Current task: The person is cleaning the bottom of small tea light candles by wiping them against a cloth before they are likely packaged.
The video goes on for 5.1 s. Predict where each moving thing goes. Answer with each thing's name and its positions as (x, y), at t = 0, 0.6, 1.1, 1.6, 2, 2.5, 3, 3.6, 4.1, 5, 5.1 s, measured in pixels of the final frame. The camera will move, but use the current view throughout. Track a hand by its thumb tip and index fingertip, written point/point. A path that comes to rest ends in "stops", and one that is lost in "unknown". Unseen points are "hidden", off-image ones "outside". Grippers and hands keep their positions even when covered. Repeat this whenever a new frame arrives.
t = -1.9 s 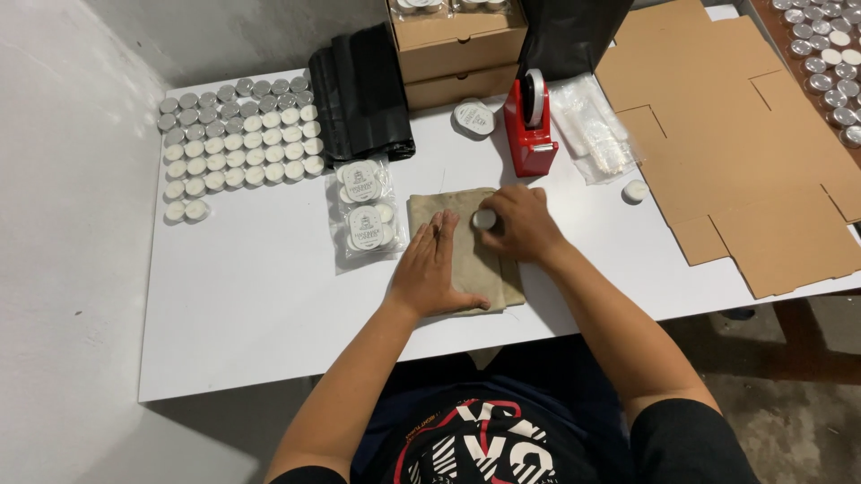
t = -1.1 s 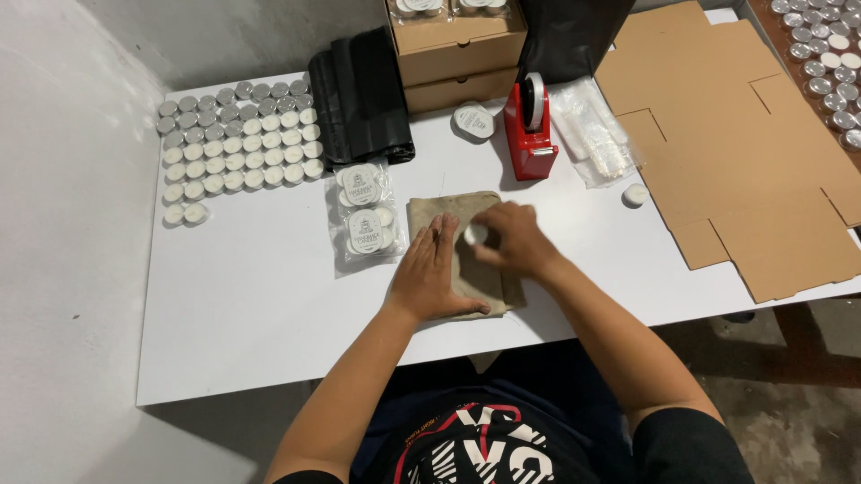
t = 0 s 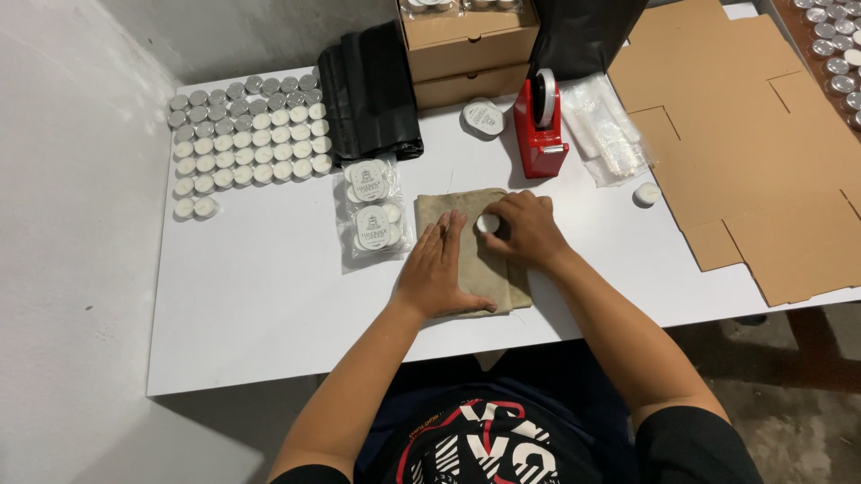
white tea light candle: (488, 223) (467, 267) (477, 242) (494, 217) (499, 213) (475, 248) (469, 262) (493, 216) (475, 249) (471, 240) (470, 249)
right hand: (485, 237)/(488, 211) (463, 282)/(462, 255) (475, 255)/(473, 229) (489, 229)/(496, 205) (496, 226)/(500, 202) (474, 262)/(472, 235) (467, 277)/(463, 250) (490, 230)/(493, 205) (474, 264)/(470, 236) (473, 256)/(468, 229) (469, 263)/(467, 237)

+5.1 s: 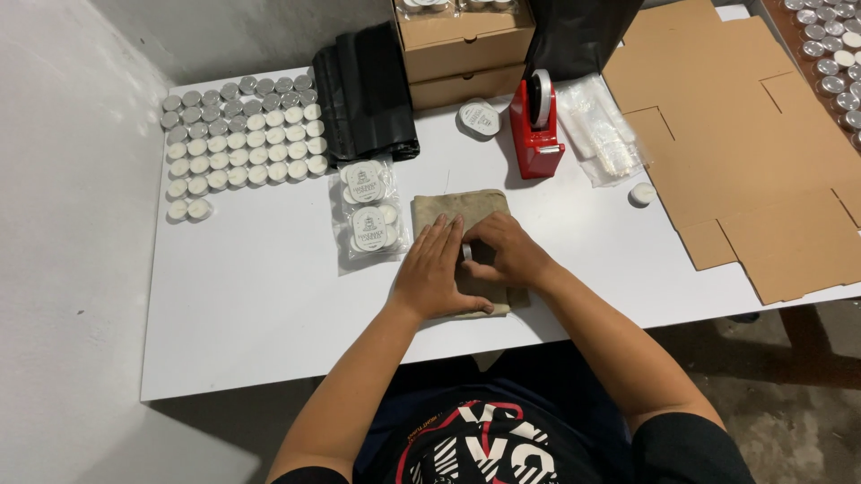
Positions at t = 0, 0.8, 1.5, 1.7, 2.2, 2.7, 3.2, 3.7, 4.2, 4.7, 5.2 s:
right hand: (466, 265)/(463, 239) (467, 247)/(460, 227) (466, 250)/(463, 233) (464, 276)/(462, 255) (463, 271)/(458, 249) (466, 263)/(463, 238) (469, 257)/(465, 234) (464, 258)/(465, 232) (463, 254)/(464, 234) (465, 251)/(463, 237) (470, 245)/(467, 233)

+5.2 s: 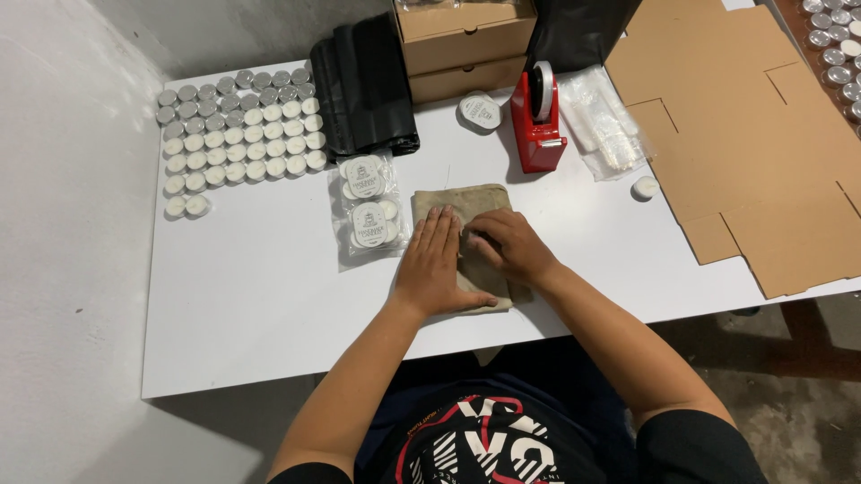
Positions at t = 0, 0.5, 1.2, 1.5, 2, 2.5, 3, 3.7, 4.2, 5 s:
right hand: (471, 239)/(467, 227) (473, 238)/(467, 230) (468, 268)/(466, 245) (475, 235)/(468, 231) (477, 238)/(472, 232) (470, 245)/(465, 227) (467, 263)/(468, 244) (475, 235)/(468, 229) (473, 244)/(464, 224) (469, 262)/(467, 240)

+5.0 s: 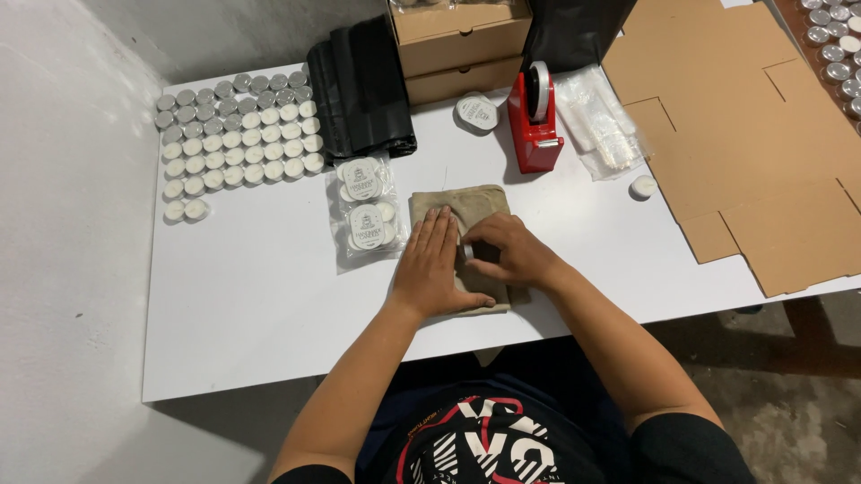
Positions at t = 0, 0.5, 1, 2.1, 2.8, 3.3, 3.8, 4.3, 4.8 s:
white tea light candle: (467, 251) (469, 243) (467, 239) (610, 196) (612, 189) stops
white tea light candle: (195, 210) (195, 210) (195, 210) (195, 210) (195, 210) (192, 205) (282, 221) (466, 259) (464, 254)
left hand: (491, 306)/(455, 220) (493, 307)/(454, 220) (493, 307)/(453, 220) (495, 306)/(454, 221) (461, 266)/(461, 245) (221, 216)/(203, 204) (299, 215)/(283, 210) (479, 266)/(476, 241) (481, 282)/(451, 226)
right hand: (466, 263)/(464, 241) (466, 251)/(460, 231) (464, 250)/(461, 227) (610, 208)/(606, 194) (475, 287)/(471, 257) (474, 287)/(469, 259) (474, 287)/(472, 259) (501, 260)/(495, 234) (484, 226)/(490, 204)

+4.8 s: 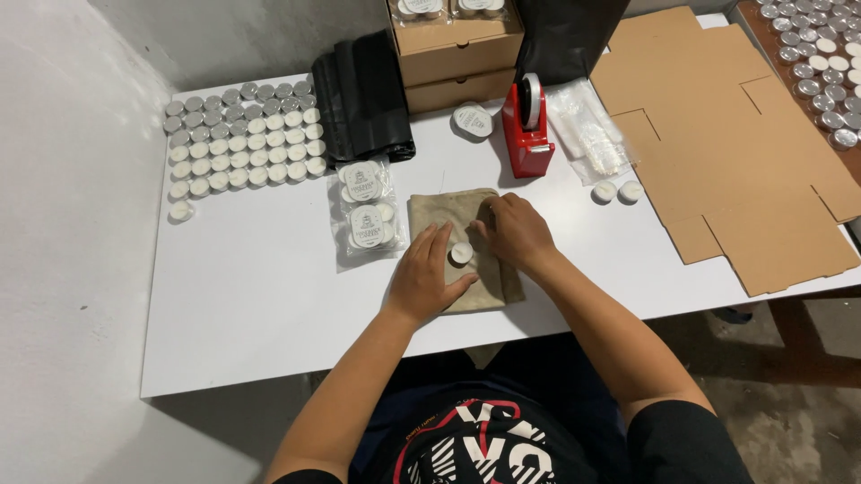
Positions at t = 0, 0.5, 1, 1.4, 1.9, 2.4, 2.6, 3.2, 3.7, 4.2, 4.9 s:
white tea light candle: (460, 253) (460, 253) (460, 253) (461, 246) (478, 220) (463, 241) (472, 231) (456, 260) (463, 252) (487, 214) (488, 219)
left hand: (477, 278)/(449, 224) (479, 281)/(452, 228) (481, 279)/(452, 230) (466, 285)/(445, 225) (486, 295)/(438, 219) (478, 296)/(431, 211) (485, 297)/(431, 212) (485, 296)/(432, 211) (487, 301)/(433, 212) stops
right hand: (481, 226)/(486, 206) (484, 209)/(486, 199) (489, 204)/(488, 187) (464, 262)/(461, 237) (475, 230)/(480, 209) (459, 253)/(459, 232) (469, 242)/(471, 218) (449, 274)/(447, 252) (465, 268)/(457, 241) (484, 227)/(487, 204) (485, 234)/(486, 210)

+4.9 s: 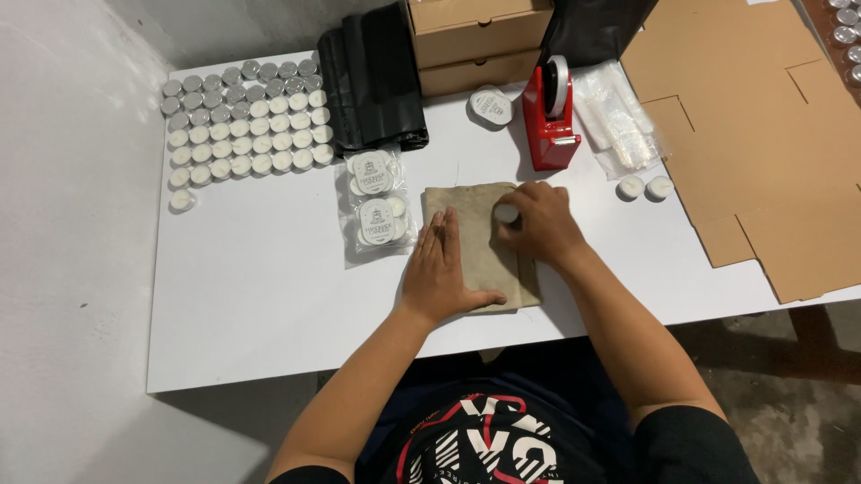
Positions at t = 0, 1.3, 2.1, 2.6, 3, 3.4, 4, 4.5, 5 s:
white tea light candle: (506, 214) (479, 237) (479, 235) (478, 236) (482, 240) (479, 251) (483, 242) (480, 245) (481, 255)
right hand: (502, 229)/(502, 203) (479, 244)/(479, 219) (478, 247)/(477, 223) (477, 247)/(476, 225) (481, 230)/(476, 227) (471, 257)/(474, 240) (484, 236)/(479, 216) (476, 248)/(479, 236) (474, 265)/(480, 244)

